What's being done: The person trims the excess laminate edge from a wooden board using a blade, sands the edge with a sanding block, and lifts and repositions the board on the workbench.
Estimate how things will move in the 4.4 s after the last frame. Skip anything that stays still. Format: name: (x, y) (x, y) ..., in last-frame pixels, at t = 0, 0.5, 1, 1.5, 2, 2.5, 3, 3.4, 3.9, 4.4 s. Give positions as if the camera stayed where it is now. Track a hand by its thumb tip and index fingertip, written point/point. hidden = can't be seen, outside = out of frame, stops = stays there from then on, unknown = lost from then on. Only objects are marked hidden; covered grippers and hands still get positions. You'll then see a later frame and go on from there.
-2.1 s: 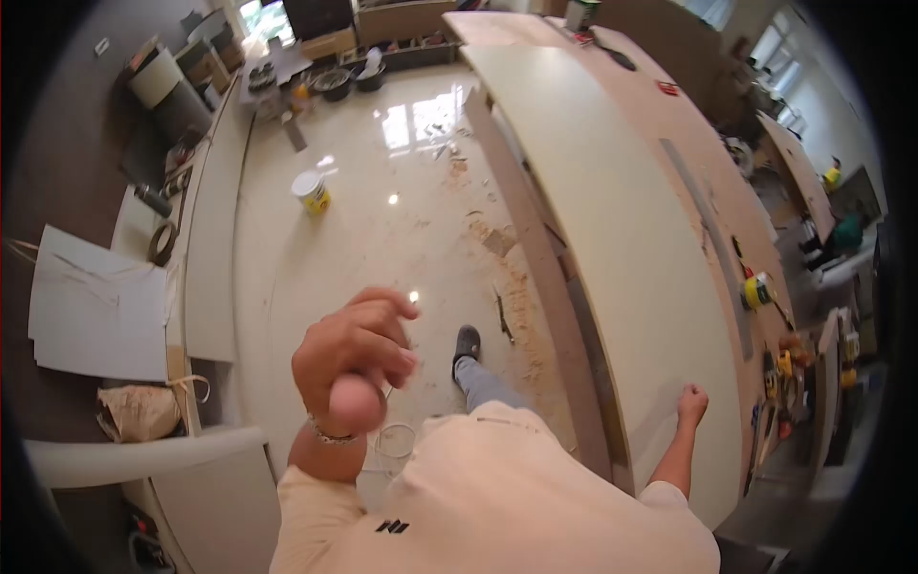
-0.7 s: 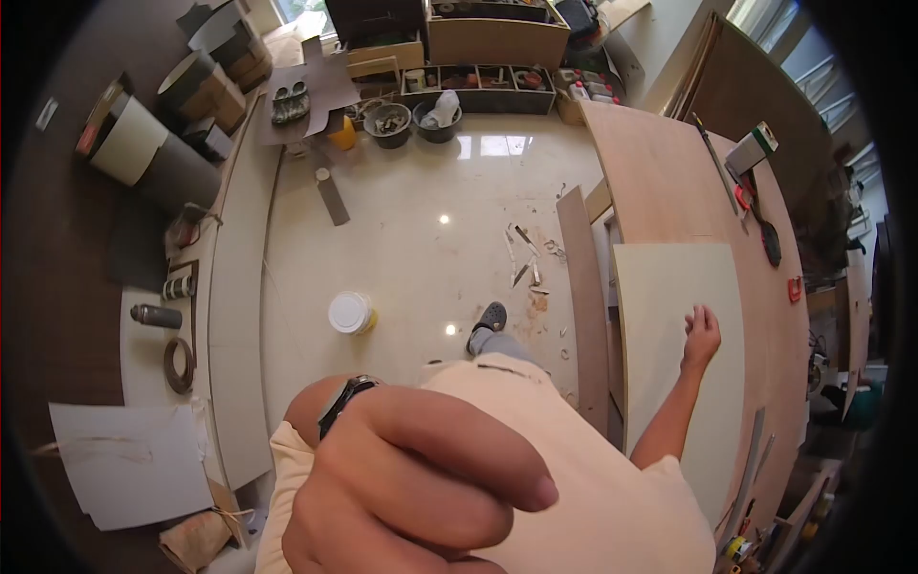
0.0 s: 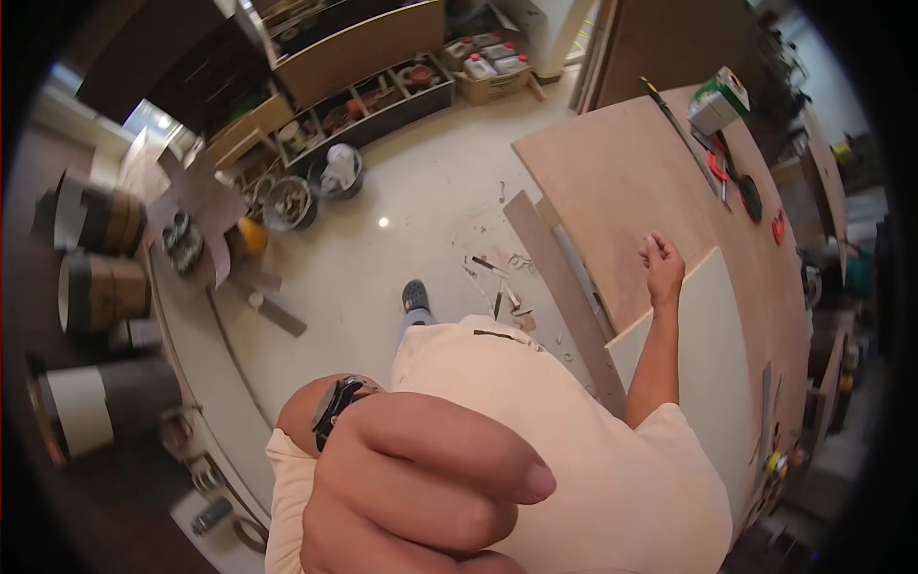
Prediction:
dark gray sanding block: (703, 139) (703, 139) (703, 139) (707, 136) (725, 327) (439, 467) (422, 503) (496, 552) (432, 555) outside
left hand: outside (524, 46)/(515, 57) (370, 211)/(363, 216) (427, 147)/(419, 151) (465, 90)/(461, 95) (584, 217)/(584, 222) (631, 456)/(632, 453) (673, 456)/(675, 451) (693, 508)/(701, 497) (700, 535)/(707, 525)
right hand: (648, 237)/(649, 232) (693, 199)/(697, 200) (709, 144)/(714, 143) (707, 140)/(707, 137) (726, 331)/(726, 340) (437, 470)/(433, 472) (420, 506)/(422, 504) (492, 556)/(497, 556) (435, 558)/(434, 554) outside

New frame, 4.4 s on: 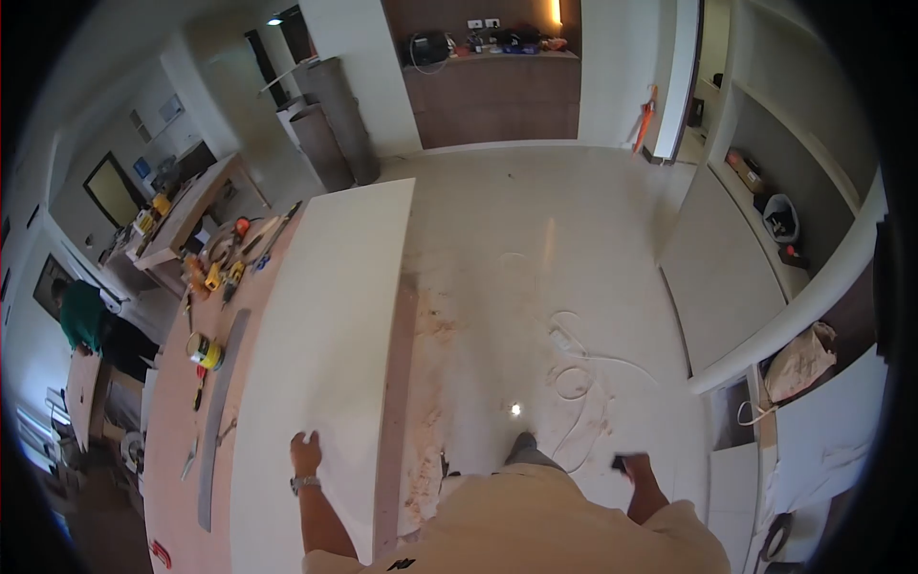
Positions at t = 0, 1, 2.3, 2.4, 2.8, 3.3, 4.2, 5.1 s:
dark gray sanding block: (621, 464) (459, 166) (382, 180) (381, 181) (382, 180) (408, 172) (379, 179) (370, 186)
left hand: (315, 432)/(304, 433) (358, 193)/(351, 196) (357, 193)/(343, 198) stops
right hand: (622, 456)/(619, 462) (464, 159)/(461, 166) (392, 177)/(386, 182) (392, 179)/(385, 183) (389, 177)/(383, 182) (416, 169)/(409, 172) (386, 177)/(379, 181) (377, 183)/(370, 189)

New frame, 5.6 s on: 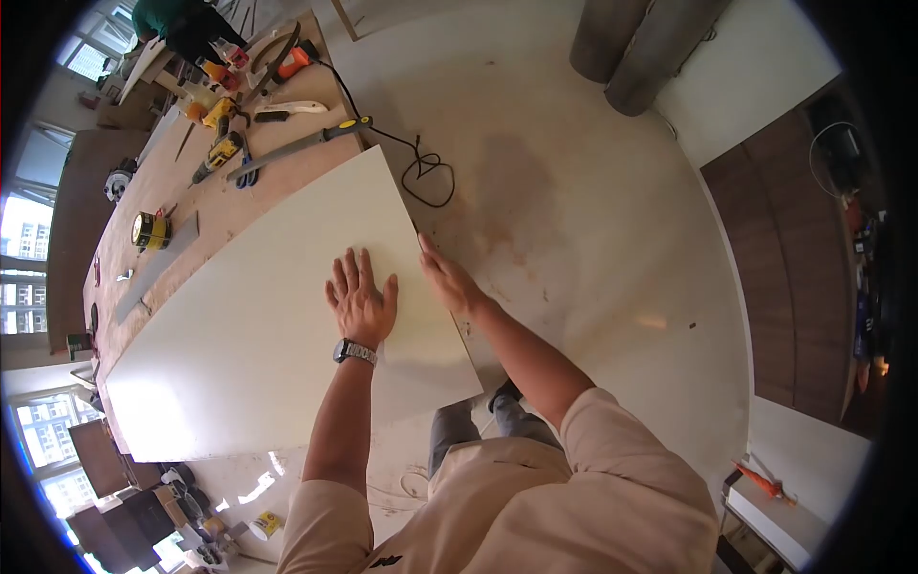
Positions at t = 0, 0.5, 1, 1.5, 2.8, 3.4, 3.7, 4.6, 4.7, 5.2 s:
dark gray sanding block: (422, 243) (415, 229) (409, 212) (396, 186) (383, 154) (396, 184) (405, 201) (398, 188) (385, 154) (409, 207)
right hand: (424, 260)/(423, 237) (415, 244)/(415, 224) (410, 229)/(412, 209) (395, 197)/(399, 182) (383, 166)/(386, 152) (396, 193)/(397, 177) (407, 222)/(407, 201) (399, 203)/(397, 183) (385, 159)/(387, 147) (412, 237)/(410, 211)

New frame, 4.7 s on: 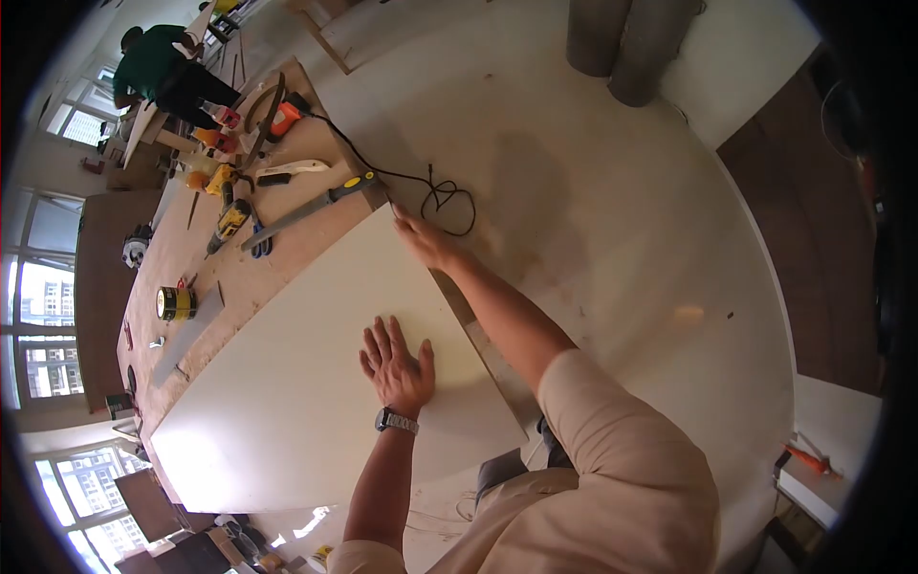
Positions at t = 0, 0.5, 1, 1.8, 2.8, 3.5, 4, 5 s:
dark gray sanding block: (396, 214) (430, 270) (415, 250) (403, 218) (499, 380) (464, 322) (486, 359) (526, 421)
right hand: (397, 221)/(396, 204) (438, 302)/(432, 273) (418, 284)/(418, 263) (401, 231)/(401, 223) (500, 397)/(491, 365) (472, 358)/(465, 330) (494, 397)/(489, 372) (534, 449)/(521, 420)

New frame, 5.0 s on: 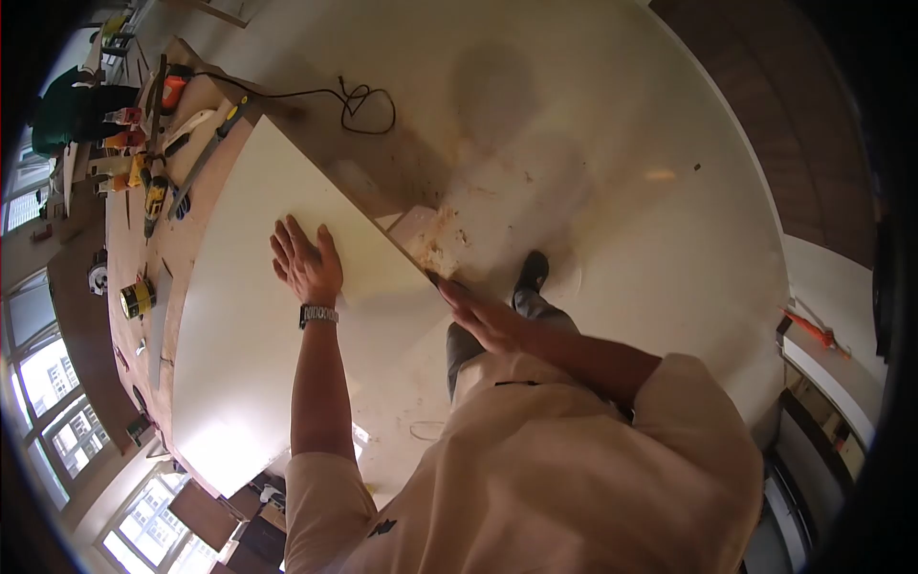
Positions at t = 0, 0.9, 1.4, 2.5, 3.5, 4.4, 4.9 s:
dark gray sanding block: (438, 283) (639, 349) (646, 365) (698, 210) (598, 76) outside (257, 143)
left hand: (324, 230)/(286, 219) (416, 274)/(386, 239) (512, 364)/(519, 339) (442, 293)/(390, 269) (312, 170)/(282, 177) (239, 115)/(222, 142) (258, 170)/(266, 173)
right hand: (452, 313)/(434, 283) (646, 356)/(642, 344) (652, 366)/(648, 361) (706, 203)/(697, 211) (597, 62)/(600, 71) outside (232, 141)/(253, 146)

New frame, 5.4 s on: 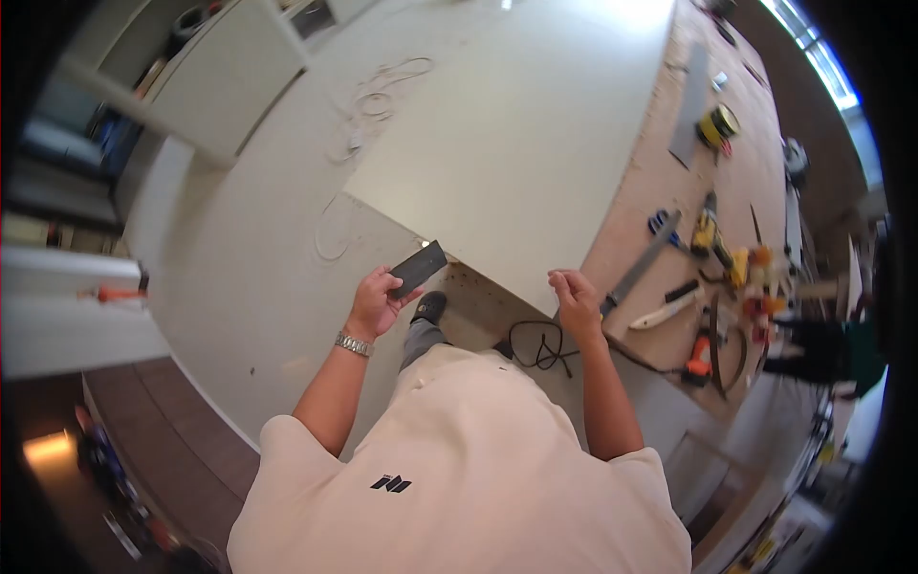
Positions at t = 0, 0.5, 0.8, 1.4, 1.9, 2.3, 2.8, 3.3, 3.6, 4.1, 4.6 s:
dark gray sanding block: (417, 268) (377, 230) (339, 190) (342, 189) (341, 189) (341, 180) (336, 187) (338, 179) (330, 183) (344, 178) (338, 186)
left hand: (396, 281)/(402, 269) (388, 237)/(367, 223) (364, 192)/(343, 194) (348, 203)/(335, 187) (338, 205)/(339, 179) (348, 204)/(336, 180) (353, 205)/(325, 187) (335, 201)/(338, 177) (327, 205)/(332, 180) stops
right hand: (554, 275)/(551, 275) (474, 180)/(486, 164) (459, 176)/(476, 151) stops

